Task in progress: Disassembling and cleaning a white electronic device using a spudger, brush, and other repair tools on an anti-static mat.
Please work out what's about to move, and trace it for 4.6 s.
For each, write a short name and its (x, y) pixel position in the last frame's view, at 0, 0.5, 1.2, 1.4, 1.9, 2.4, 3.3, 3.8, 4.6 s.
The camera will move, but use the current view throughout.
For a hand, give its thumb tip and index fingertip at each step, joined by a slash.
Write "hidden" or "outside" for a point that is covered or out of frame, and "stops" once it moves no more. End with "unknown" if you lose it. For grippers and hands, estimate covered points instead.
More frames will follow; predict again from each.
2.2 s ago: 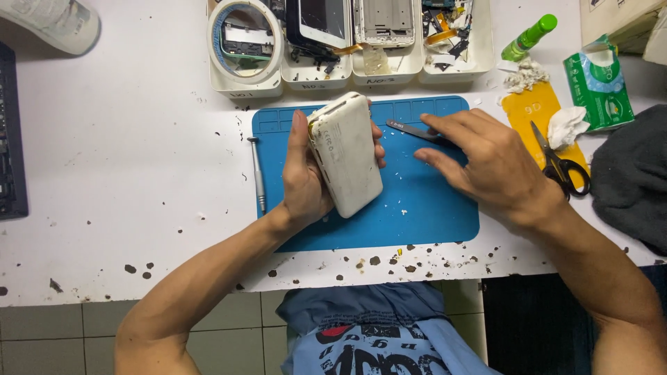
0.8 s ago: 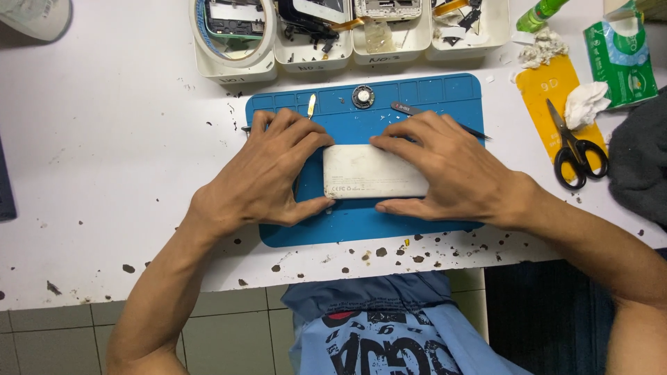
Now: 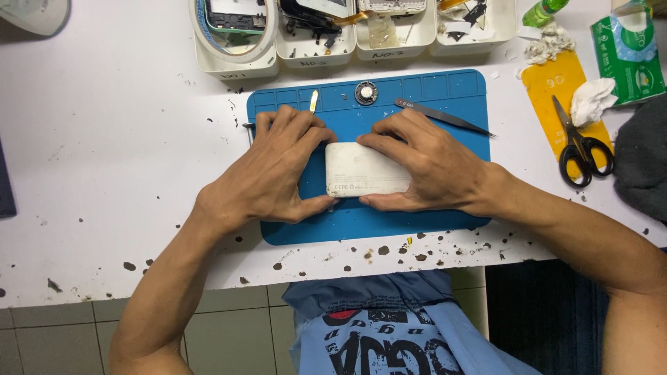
white power bank: (377, 170) (385, 164) (386, 162) (387, 159) (392, 160) (394, 154) (402, 152) (389, 152) (389, 152)
black tweezers: (443, 118) (443, 118) (443, 118) (443, 118) (443, 118) (443, 118) (544, 47) (464, 197) (468, 126)
left hand: (338, 206)/(333, 142) (343, 200)/(345, 133) (340, 182)/(345, 131) (344, 178)/(346, 124) (343, 170)/(348, 141) (339, 166)/(341, 159) (348, 165)/(340, 155) (349, 164)/(343, 154) (350, 166)/(348, 154)
right hand: (364, 204)/(362, 137) (366, 198)/(376, 129) (366, 189)/(373, 133) (369, 185)/(375, 129) (394, 178)/(389, 145) (396, 192)/(392, 138) (509, 95)/(525, 69) (397, 184)/(396, 170) (401, 151)/(402, 137)

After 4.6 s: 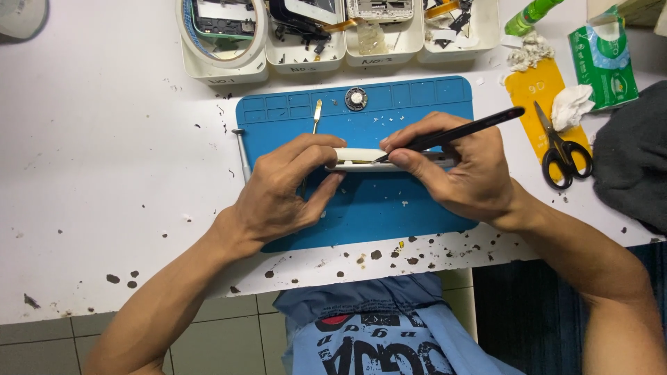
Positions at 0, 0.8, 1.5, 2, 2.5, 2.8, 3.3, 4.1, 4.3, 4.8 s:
white power bank: (379, 159) (392, 157) (388, 157) (386, 155) (387, 157) (387, 156) (389, 156) (391, 156) stops
black tweezers: (455, 133) (513, 93) (480, 173) (476, 170) (473, 111) (465, 102) (515, 146) (491, 96) (485, 90) (509, 80)
left hand: (341, 173)/(339, 161) (341, 168)/(336, 157) (340, 168)/(334, 159) (340, 164)/(339, 159) (339, 168)/(352, 159) (337, 169)/(360, 161) (341, 168)/(353, 153) stops
right hand: (392, 158)/(392, 144) (473, 111)/(472, 97) (425, 171)/(422, 165) (414, 164)/(410, 165) (422, 127)/(417, 129) (422, 115)/(413, 116) (446, 155)/(448, 148) (437, 126)/(436, 117) (439, 120)/(434, 109) (465, 101)/(454, 91)

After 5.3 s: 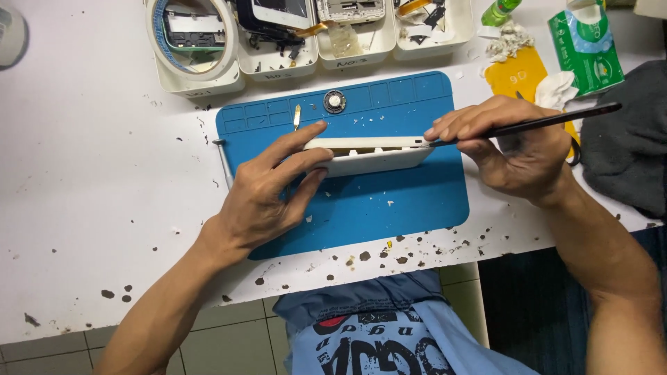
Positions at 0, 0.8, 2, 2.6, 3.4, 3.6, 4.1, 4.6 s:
white power bank: (370, 156) (370, 156) (365, 164) (361, 169) (362, 168) (361, 168) (357, 168) (355, 171)
black tweezers: (521, 126) (496, 90) (470, 83) (457, 91) (461, 102) (439, 108) (423, 120) (405, 102)
silver precision screwdriver: (225, 167) (225, 167) (225, 167) (211, 176) (177, 201) stops
left hand: (322, 173)/(330, 156) (322, 171)/(329, 154) (332, 191)/(322, 139) (331, 204)/(326, 142) (334, 202)/(327, 143) (335, 203)/(326, 144) (331, 203)/(323, 145) (330, 202)/(320, 136)
right hand: (460, 145)/(456, 133) (449, 117)/(446, 110) (432, 99)/(429, 100) (417, 112)/(416, 109) (435, 135)/(435, 113) (438, 144)/(436, 101) (422, 151)/(424, 111) (384, 201)/(371, 137)

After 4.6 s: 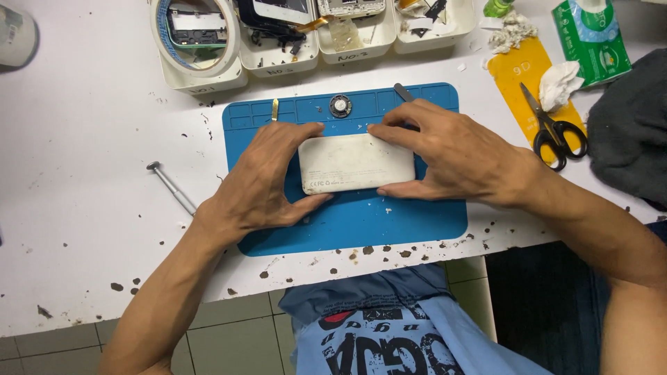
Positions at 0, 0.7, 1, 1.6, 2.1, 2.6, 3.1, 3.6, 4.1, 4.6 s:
black tweezers: (406, 96) (406, 96) (406, 96) (406, 96) (406, 96) (422, 117) (506, 102) (488, 117) (478, 75) (484, 76)
left hand: (331, 195)/(321, 129) (333, 195)/(324, 126) (350, 192)/(347, 144) (347, 184)/(343, 145) (350, 186)/(348, 150) (348, 185)/(346, 148) (347, 186)/(347, 151) (348, 186)/(348, 152) stops
right hand: (385, 193)/(372, 130) (380, 193)/(374, 130) (375, 187)/(373, 136) (372, 167)/(365, 136) (371, 165)/(374, 136) (430, 141)/(431, 108) (455, 129)/(454, 117) (440, 133)/(439, 122) (440, 102)/(431, 92) (446, 101)/(439, 93)

